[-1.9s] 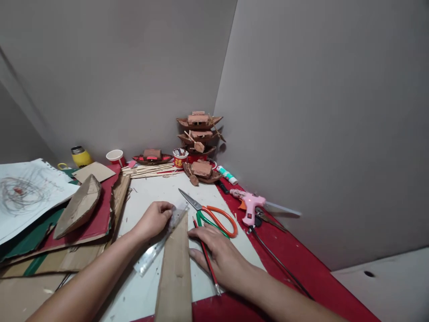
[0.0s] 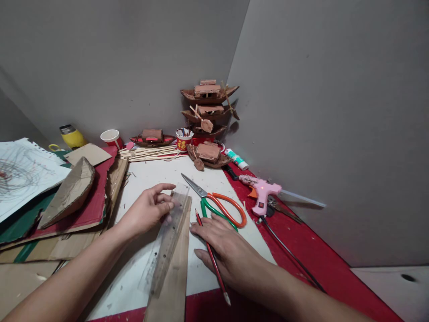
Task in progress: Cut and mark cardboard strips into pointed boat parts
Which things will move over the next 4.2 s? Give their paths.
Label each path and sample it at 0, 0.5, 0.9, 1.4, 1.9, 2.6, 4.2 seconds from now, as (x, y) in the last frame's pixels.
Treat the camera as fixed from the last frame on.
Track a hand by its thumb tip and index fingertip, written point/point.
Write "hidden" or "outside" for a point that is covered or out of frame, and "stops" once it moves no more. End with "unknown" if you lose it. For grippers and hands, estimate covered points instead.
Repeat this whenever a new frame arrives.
clear plastic ruler: (168, 240) (164, 246) (170, 248) (170, 252) stops
red pencil: (212, 257) (212, 257) (212, 257) (210, 257) (207, 253) (236, 281) (238, 280)
left hand: (178, 204)/(177, 189) (174, 202)/(176, 188) (176, 211)/(179, 197) (186, 247)/(185, 216) (183, 239)/(187, 215) (180, 233)/(181, 211) (181, 239)/(182, 215)
right hand: (200, 250)/(189, 234) (199, 252)/(189, 233) (200, 251)/(188, 233) (199, 251)/(187, 233) (196, 247)/(186, 225) (198, 253)/(185, 238) (194, 279)/(185, 281)

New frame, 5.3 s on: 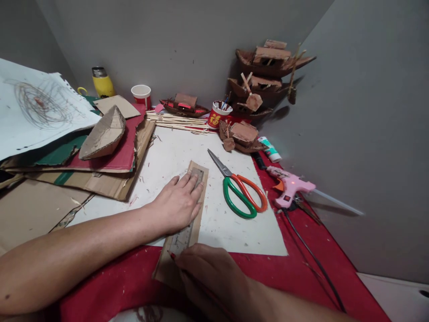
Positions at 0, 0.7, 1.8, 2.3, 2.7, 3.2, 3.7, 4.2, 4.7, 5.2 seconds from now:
clear plastic ruler: (186, 215) (187, 215) (177, 196) (170, 193) (160, 194) (153, 180) (185, 208) (186, 210) (184, 215) (180, 217)
long cardboard strip: (184, 225) (184, 225) (186, 223) (189, 196) (197, 185) (200, 180) stops
red pencil: (201, 286) hidden (212, 231) (208, 243) (230, 240) (235, 229) (263, 218) (257, 231) (252, 207) (229, 202)
left hand: (201, 204)/(203, 184) (202, 204)/(203, 185) (192, 190)/(194, 170) (183, 181)/(183, 164) (171, 182)/(171, 171) (150, 181)/(157, 183) (188, 215)/(206, 202) (197, 241)/(200, 216) (202, 253)/(200, 222) (201, 253)/(197, 222)
right hand: (184, 279)/(180, 282) (199, 280)/(193, 294) (207, 254)/(195, 246) (207, 247)/(188, 235) (219, 235)/(203, 220) (218, 217)/(210, 205) (238, 194)/(231, 190) (234, 205)/(226, 196) (226, 198)/(212, 197) (207, 201)/(203, 207)

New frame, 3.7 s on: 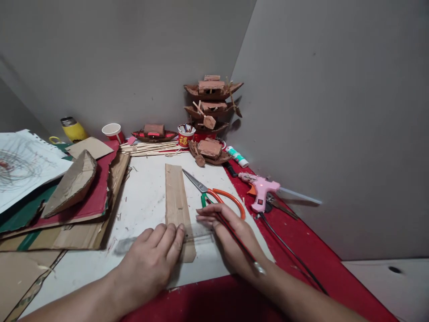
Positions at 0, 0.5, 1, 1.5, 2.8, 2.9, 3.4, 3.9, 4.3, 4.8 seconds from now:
clear plastic ruler: (164, 242) (168, 244) (166, 249) (165, 252) (164, 251) (164, 251) (164, 249) stops
red pencil: (235, 237) (232, 253) (222, 228) (204, 227) (212, 228) (209, 228) (205, 228) (217, 219) (217, 224) (221, 219)
left hand: (167, 250)/(184, 230) (182, 279)/(182, 247) (188, 292)/(184, 253) (190, 292)/(183, 254) (189, 291)/(183, 252) stops
right hand: (210, 216)/(203, 213) (208, 229)/(200, 221) (198, 224)/(188, 225) (184, 230)/(181, 237) (190, 229)/(186, 237) (187, 230)/(182, 238) (183, 230)/(180, 237) (199, 223)/(200, 237) (194, 226)/(192, 236) (202, 223)/(203, 236)

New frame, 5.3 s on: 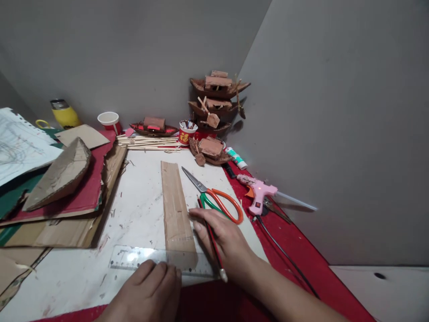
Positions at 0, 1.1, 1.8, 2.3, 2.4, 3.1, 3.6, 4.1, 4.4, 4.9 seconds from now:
clear plastic ruler: (163, 261) hidden outside outside outside outside (158, 244) (166, 239) (167, 238) (160, 233)
long cardboard strip: (176, 211) (171, 212) (198, 208) (192, 220) (189, 228) (184, 242) (174, 245) stops
red pencil: (212, 240) (236, 232) (250, 227) (245, 232) (241, 234) (225, 226) (222, 244) (202, 253) stops
left hand: (186, 303)/(184, 278) (164, 175)/(160, 180) outside outside outside (99, 298)/(105, 254) (170, 239)/(160, 217) (166, 224)/(167, 222) (164, 224)/(168, 213) (164, 239)/(171, 209)
right hand: (197, 224)/(189, 213) (218, 223)/(199, 210) (218, 214)/(213, 219) (210, 223)/(208, 228) (208, 228)/(206, 231) (197, 231)/(201, 235) (201, 230)/(194, 218) (190, 247)/(184, 224) (195, 246)/(188, 225) (194, 248)/(187, 227)

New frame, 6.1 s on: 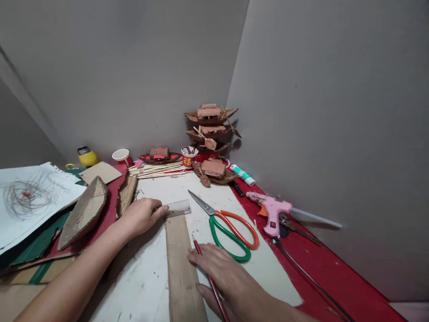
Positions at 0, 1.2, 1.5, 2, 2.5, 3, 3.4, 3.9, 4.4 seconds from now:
clear plastic ruler: (161, 210) (161, 214) (165, 207) (156, 221) (156, 222) (163, 204) (165, 221) (165, 216) (164, 217)
long cardboard strip: (183, 268) (183, 268) (183, 268) (183, 268) (185, 281) (194, 277) stops
red pencil: (210, 280) (223, 282) (226, 268) (227, 268) (215, 289) (204, 311) (203, 307) stops
left hand: (166, 208)/(159, 218) (165, 213)/(164, 217) (163, 210)/(164, 215) (153, 220)/(159, 221) (155, 220)/(162, 220) (153, 209)/(163, 200) (170, 219)/(171, 217) stops
right hand: (208, 283)/(189, 260) (208, 267)/(196, 251) (224, 252)/(204, 246) (213, 255)/(204, 242) (200, 291)/(185, 256) outside/(175, 299) outside/(177, 300) outside/(177, 297) outside/(178, 297)

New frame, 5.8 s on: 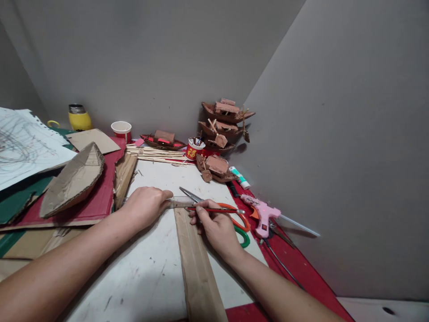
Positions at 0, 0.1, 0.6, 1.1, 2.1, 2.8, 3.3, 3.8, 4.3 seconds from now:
red pencil: (216, 210) (216, 210) (216, 210) (215, 210) (216, 211) (216, 211) (216, 210) (231, 212) (244, 216)
left hand: (170, 202)/(165, 206) (169, 202)/(165, 206) (171, 201)/(165, 205) (170, 201)/(165, 205) (170, 201)/(166, 204) (170, 202)/(165, 205) (170, 202)/(164, 205) (172, 200)/(170, 200) (173, 210)/(169, 213)
right hand: (197, 205)/(195, 209) (196, 205)/(195, 209) (198, 205)/(195, 211) (197, 207)/(195, 212) (196, 206)/(195, 211) (196, 206)/(195, 212) (197, 206)/(195, 212) (210, 202)/(206, 203) (219, 207)/(213, 208)

